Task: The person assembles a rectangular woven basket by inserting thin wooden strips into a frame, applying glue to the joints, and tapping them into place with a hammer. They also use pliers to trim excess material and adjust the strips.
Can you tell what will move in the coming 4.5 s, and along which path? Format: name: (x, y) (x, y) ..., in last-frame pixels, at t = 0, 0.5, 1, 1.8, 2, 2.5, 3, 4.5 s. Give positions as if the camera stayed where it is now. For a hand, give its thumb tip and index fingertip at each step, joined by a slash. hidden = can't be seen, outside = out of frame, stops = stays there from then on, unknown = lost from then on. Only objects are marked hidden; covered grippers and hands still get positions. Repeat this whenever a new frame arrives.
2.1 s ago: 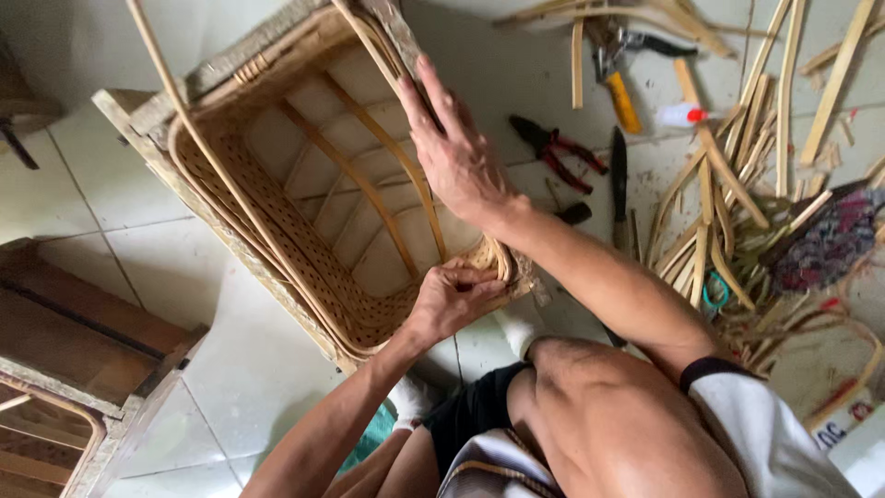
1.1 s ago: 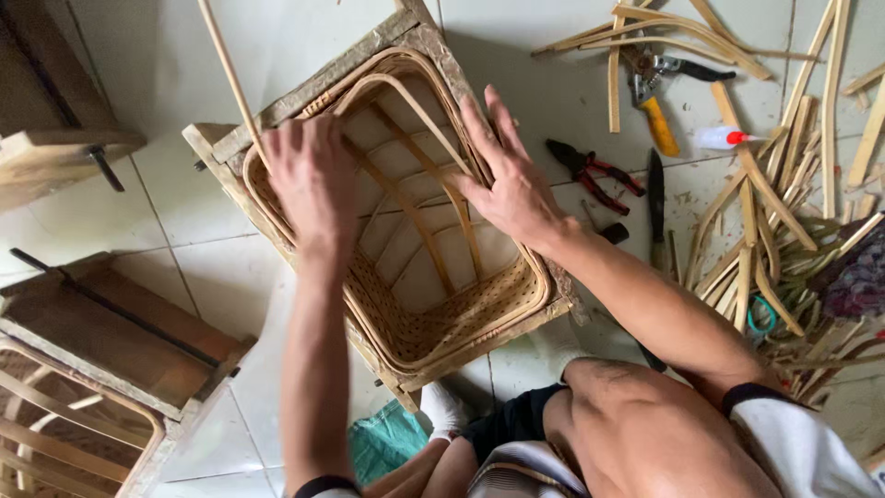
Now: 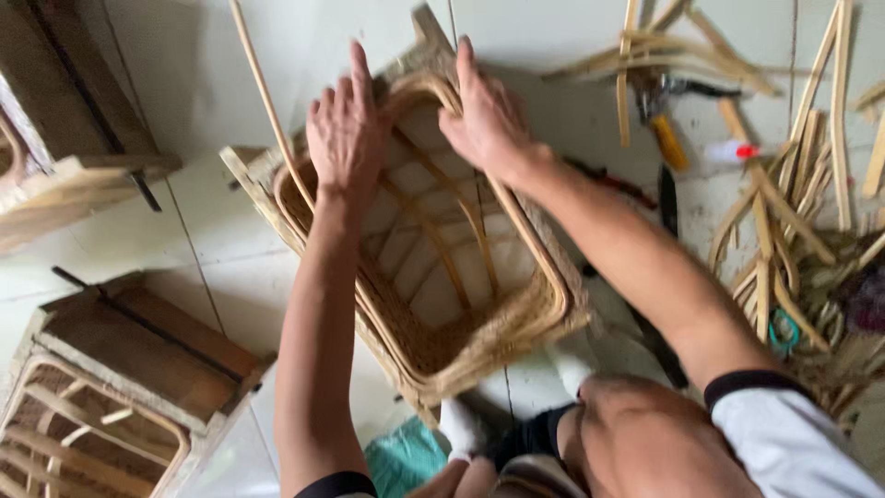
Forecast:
long rattan rim strip: (498, 353) (499, 354) (508, 335) (501, 338) (498, 335) (504, 336) (500, 335) (496, 348)
left hand: (403, 106)/(348, 43) (405, 105)/(360, 56) (318, 213)/(276, 171) (320, 227)/(275, 179) (333, 199)/(268, 183) (310, 196)/(253, 182) (309, 191)/(250, 177) (323, 153)/(333, 140)
right hand: (453, 117)/(471, 40) (450, 100)/(457, 22) (441, 378)/(439, 362) (270, 101)/(271, 98) (339, 136)/(358, 131) (346, 157)/(363, 151) (352, 147)/(352, 139) (651, 150)/(693, 62)

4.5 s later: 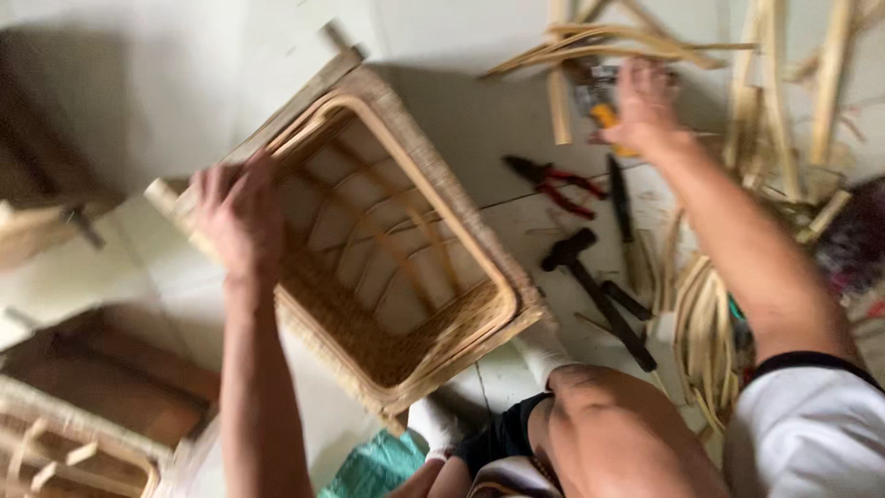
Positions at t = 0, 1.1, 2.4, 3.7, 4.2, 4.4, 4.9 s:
shears with yellow and black handles: (600, 94) (363, 212) (446, 125) (501, 100) stops
left hand: (260, 173)/(269, 159) (280, 158)/(276, 138) (273, 153)/(294, 114) (313, 179)/(304, 163) (315, 178)/(303, 166) (321, 164)/(310, 158) (309, 153)/(307, 167)
right hand: (600, 140)/(631, 50) (371, 239)/(370, 223) (425, 153)/(422, 159) (316, 152)/(326, 147) (318, 151)/(337, 154) (315, 146)/(321, 140) (414, 155)/(429, 116)

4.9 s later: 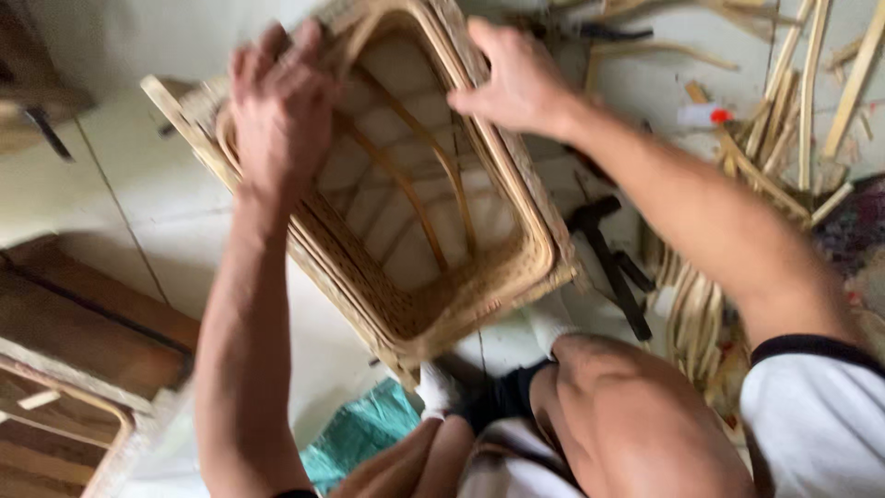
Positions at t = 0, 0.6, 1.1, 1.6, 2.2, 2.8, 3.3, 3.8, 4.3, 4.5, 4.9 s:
woven basket in wooden frame: (387, 173) (375, 177) (382, 185) (381, 182) (380, 179) (369, 183) (374, 185) (379, 186) stops
long rattan rim strip: (477, 307) (478, 316) (484, 309) (483, 306) (482, 303) (492, 306) (491, 304) (491, 303) (490, 301) stops
dark ball-peen hammer: (608, 263) (608, 263) (623, 231) (562, 313) (623, 280) (663, 227) (529, 286) (505, 306) (492, 43) (472, 31) (507, 29)
left hand: (331, 73)/(327, 91) (301, 112)/(304, 109) (304, 95)/(305, 91) unknown
right hand: (450, 92)/(471, 49) (591, 196)/(591, 192) (616, 240)/(621, 220) (552, 334)/(532, 298) (614, 289)/(607, 259) (577, 264)/(554, 222) (509, 301)/(490, 267) (466, 322)/(453, 293) (451, 24)/(446, 25) (432, 13)/(428, 20) outside

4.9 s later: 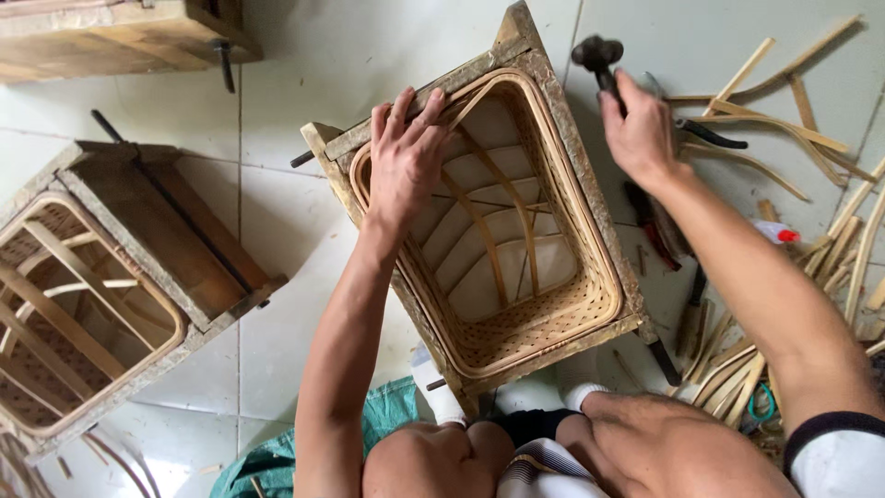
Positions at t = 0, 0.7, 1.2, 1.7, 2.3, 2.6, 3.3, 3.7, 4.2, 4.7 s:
woven basket in wooden frame: (484, 219) (483, 218) (487, 220) (482, 222) (479, 224) (481, 220) (476, 240) (471, 240) (475, 238) (482, 243)
long rattan rim strip: (546, 346) (547, 344) (536, 353) (562, 339) (559, 343) (573, 326) (526, 368) (518, 373) (534, 361) (553, 359)
dark ball-peen hammer: (629, 125) (583, 163) stops
left hand: (448, 133)/(444, 128) (431, 147)/(443, 130) (444, 151)/(445, 133) (440, 145)/(441, 142) (440, 139)/(440, 138) (448, 131)/(437, 134) (440, 153)/(433, 147) (430, 152)/(426, 148) (421, 145)/(410, 115) (424, 147)/(419, 120)
right hand: (601, 87)/(605, 69) (484, 224)/(480, 222) (346, 162)/(385, 120) (486, 385)/(480, 360) (479, 386)/(487, 377) (480, 362)/(475, 334) (387, 288)/(375, 269) (391, 290)/(377, 279) (530, 186)/(498, 175) (548, 201)/(520, 186)

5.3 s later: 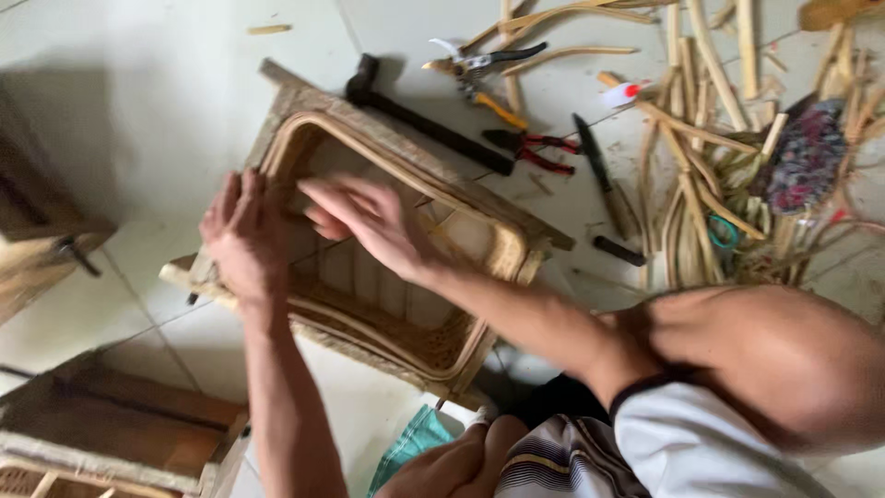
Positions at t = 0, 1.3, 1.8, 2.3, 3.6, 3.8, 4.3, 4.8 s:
woven basket in wooden frame: (380, 242) (369, 273) (351, 274) (367, 271) (363, 235) stops
long rattan rim strip: (484, 325) (498, 300) (492, 315) (496, 294) (448, 266) (448, 266) (430, 263) (434, 265)
short curved wooden strip: hidden hidden (605, 29) (549, 79) (416, 185) (419, 185) (406, 183) (412, 188)
left hand: (266, 187)/(252, 170) (244, 227)/(235, 218) (237, 238)/(226, 222) (245, 216)/(235, 204) (265, 187)/(249, 168) (266, 189)/(248, 170) (267, 179)/(250, 151) (262, 189)/(269, 153)
right hand: (322, 178)/(305, 169) outside (580, 0)/(579, 5) (483, 71)/(487, 66) (298, 151)/(273, 134) (301, 152)/(277, 136) (298, 173)/(277, 158) (305, 180)/(284, 165)

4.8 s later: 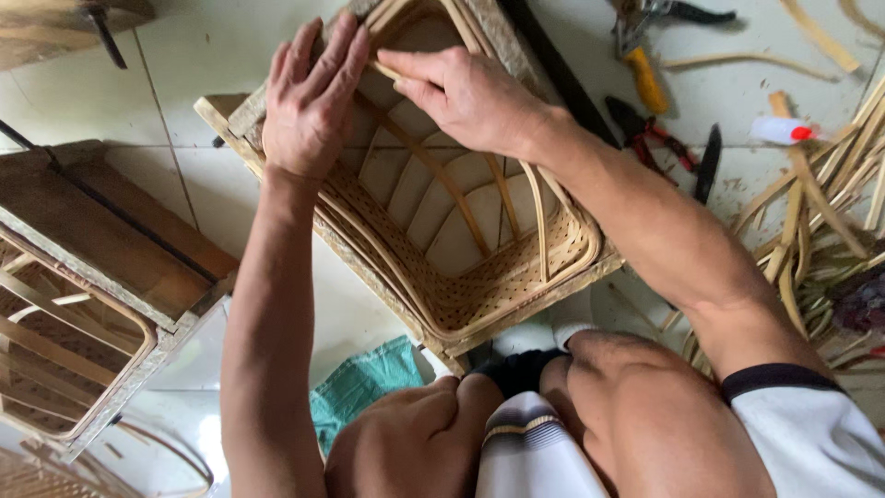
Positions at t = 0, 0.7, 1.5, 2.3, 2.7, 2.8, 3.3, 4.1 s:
woven basket in wooden frame: (429, 166) (427, 160) (437, 171) (390, 201) (406, 197) (421, 201) (448, 190) (445, 182)
long rattan rim strip: (526, 300) (538, 330) (547, 233) stops
dark ball-peen hammer: (556, 76) (556, 76) (556, 76) (543, 46) (688, 82) (619, 166) (398, 305) (385, 305)
short curved wooden strip: (509, 145) (403, 137) stops
left hand: (340, 65)/(366, 26) (369, 77)/(381, 17) (358, 91)/(315, 27) (261, 219)/(232, 231) (278, 225)/(247, 236) (297, 239)/(265, 246) (324, 256)/(290, 253) (321, 250)/(280, 239)
right hand: (397, 85)/(379, 52) (547, 153)/(575, 58) (583, 267)/(611, 183) (501, 33)/outside outside (595, 32)/(544, 72) (380, 264)/(370, 299) (362, 255)/(353, 288)

